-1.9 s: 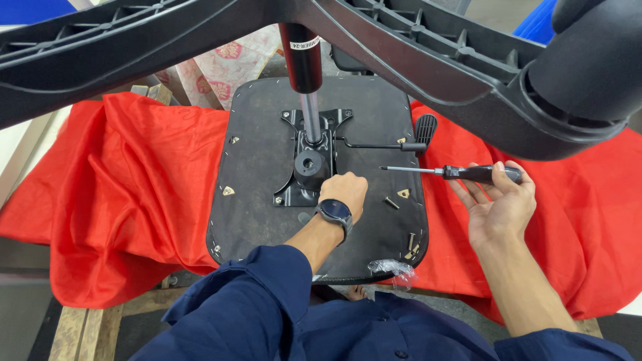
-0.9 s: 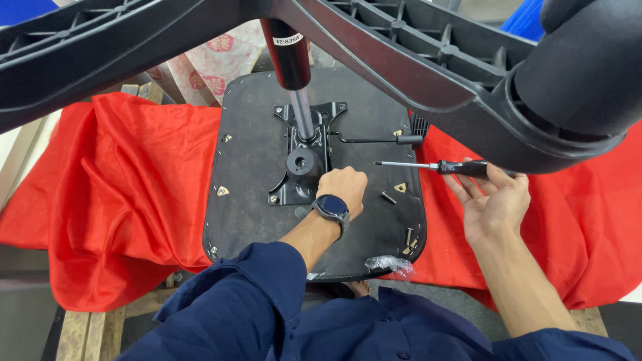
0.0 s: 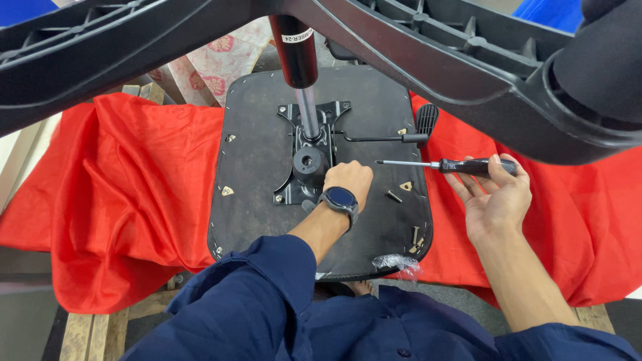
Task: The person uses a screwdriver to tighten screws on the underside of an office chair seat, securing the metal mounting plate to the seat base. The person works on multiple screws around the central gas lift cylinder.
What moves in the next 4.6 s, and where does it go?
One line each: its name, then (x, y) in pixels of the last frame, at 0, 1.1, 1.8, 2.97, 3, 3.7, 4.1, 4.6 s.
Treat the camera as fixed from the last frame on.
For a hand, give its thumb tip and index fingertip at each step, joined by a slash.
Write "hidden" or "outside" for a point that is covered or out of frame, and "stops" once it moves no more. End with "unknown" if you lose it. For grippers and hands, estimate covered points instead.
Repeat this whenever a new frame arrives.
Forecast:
black-handled screwdriver: (448, 165) (439, 168) (441, 167) (438, 169) (438, 169) (436, 171) stops
left hand: (355, 187)/(356, 185) (355, 199)/(355, 193) (359, 195)/(353, 193) (364, 196)/(350, 198) (366, 195)/(350, 199) (357, 197)/(353, 199) (367, 195)/(351, 200) (357, 195)/(360, 192)
right hand: (496, 157)/(495, 156) (487, 157)/(486, 156) (490, 158)/(488, 155) (485, 159)/(485, 156) (485, 159)/(484, 156) (485, 161)/(485, 159) (484, 160)/(483, 159) (478, 162)/(478, 164)

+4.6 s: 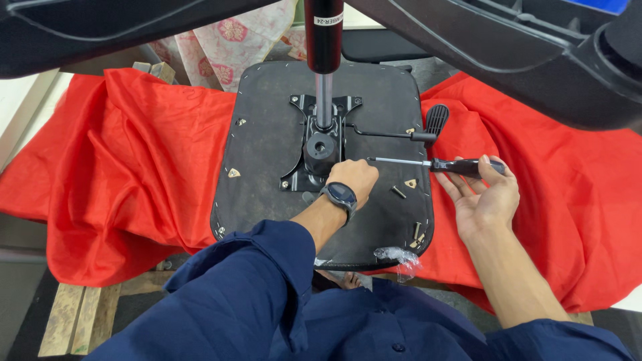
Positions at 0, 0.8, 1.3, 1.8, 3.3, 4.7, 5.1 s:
black-handled screwdriver: (438, 164) (453, 162) (442, 164) (445, 161) (443, 166) stops
left hand: (360, 184)/(363, 182) (366, 182)/(354, 175) (359, 186)/(357, 187) (366, 186)/(349, 192) (359, 186)/(355, 182) stops
right hand: (485, 158)/(484, 161) (501, 156)/(499, 156) (489, 155)/(484, 158) (493, 154)/(489, 156) (489, 158)/(486, 161) stops

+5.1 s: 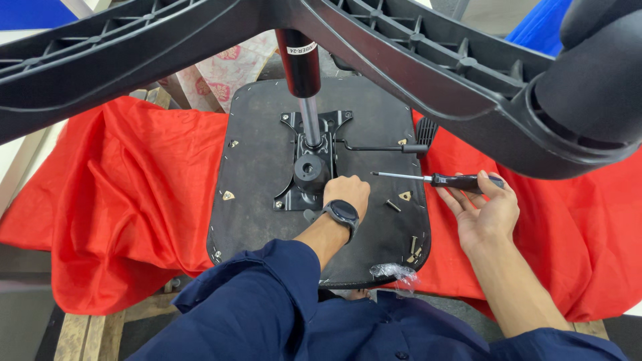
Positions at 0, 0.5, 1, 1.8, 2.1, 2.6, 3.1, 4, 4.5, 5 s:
left hand: (357, 198)/(356, 199) (356, 201)/(355, 195) (357, 204)/(358, 199) (344, 217)/(347, 209) (355, 203)/(352, 198) (357, 202)/(354, 203) (362, 207)/(352, 196) (362, 203)/(349, 197) (356, 203)/(359, 200) (356, 194)/(351, 195)

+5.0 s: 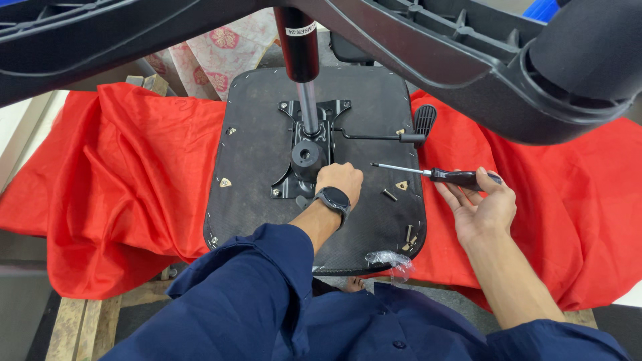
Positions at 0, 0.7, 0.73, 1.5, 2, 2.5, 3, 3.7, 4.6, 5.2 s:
left hand: (353, 184)/(349, 185) (355, 185)/(354, 184) (355, 186)/(354, 185) (355, 194)/(358, 191) (353, 192)/(350, 189) (348, 195)/(352, 192) (354, 194)/(358, 188) (354, 187)/(354, 187) (358, 188)/(359, 187) (366, 188)/(346, 195)
right hand: (483, 171)/(478, 173) (483, 173)/(479, 175) (484, 173)/(479, 175) (483, 175)/(476, 178) (482, 179)/(476, 181) (472, 177)/(469, 178) (472, 178)/(469, 178) (485, 175)/(481, 174) stops

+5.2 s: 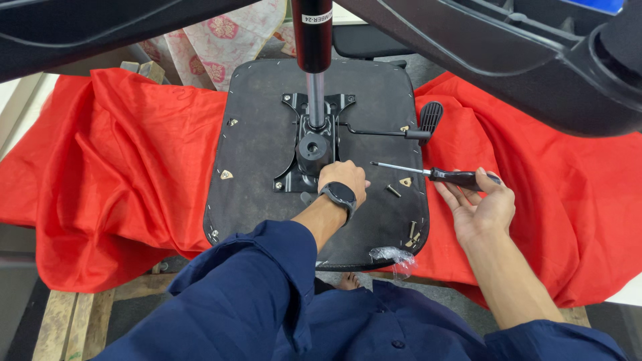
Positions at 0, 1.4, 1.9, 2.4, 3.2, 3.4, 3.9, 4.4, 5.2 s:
black-handled screwdriver: (437, 174) (438, 175) (440, 174) (437, 175) (436, 174) (439, 175) (445, 177) (446, 177) (452, 177)
left hand: (367, 183)/(346, 190) (355, 183)/(359, 178) (354, 182)/(349, 183) (357, 193)/(352, 187) (357, 180)/(359, 179) (356, 179)/(358, 178) (356, 181)/(354, 178) (366, 184)/(350, 179) (362, 182)/(349, 179)
right hand: (483, 171)/(477, 172) (483, 171)/(476, 172) (485, 171)/(479, 172) (483, 171)/(474, 173) (482, 170)/(473, 171) (484, 171)/(477, 174) (490, 174)/(484, 177) (492, 176)/(486, 178) (497, 179)/(491, 180)

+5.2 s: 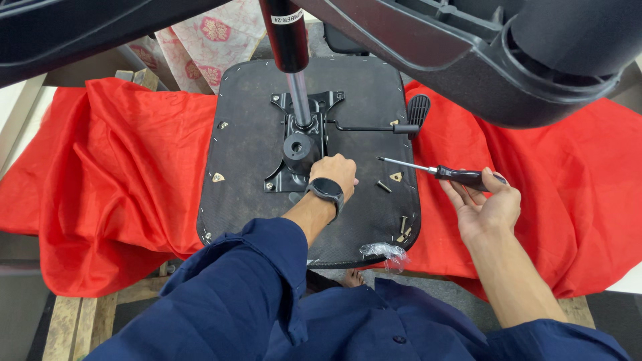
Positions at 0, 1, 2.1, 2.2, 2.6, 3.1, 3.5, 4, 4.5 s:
black-handled screwdriver: (443, 172) (448, 177) (445, 173) (444, 172) (441, 173) (440, 173) (431, 176) (438, 178) (440, 175)
right hand: (488, 173)/(483, 174) (495, 178)/(488, 179) (490, 173)/(483, 175) (489, 172)/(484, 175) (486, 171)/(480, 174) (484, 172)/(480, 173) (475, 173)/(469, 174) (483, 176)/(478, 177) (487, 175)/(481, 176)

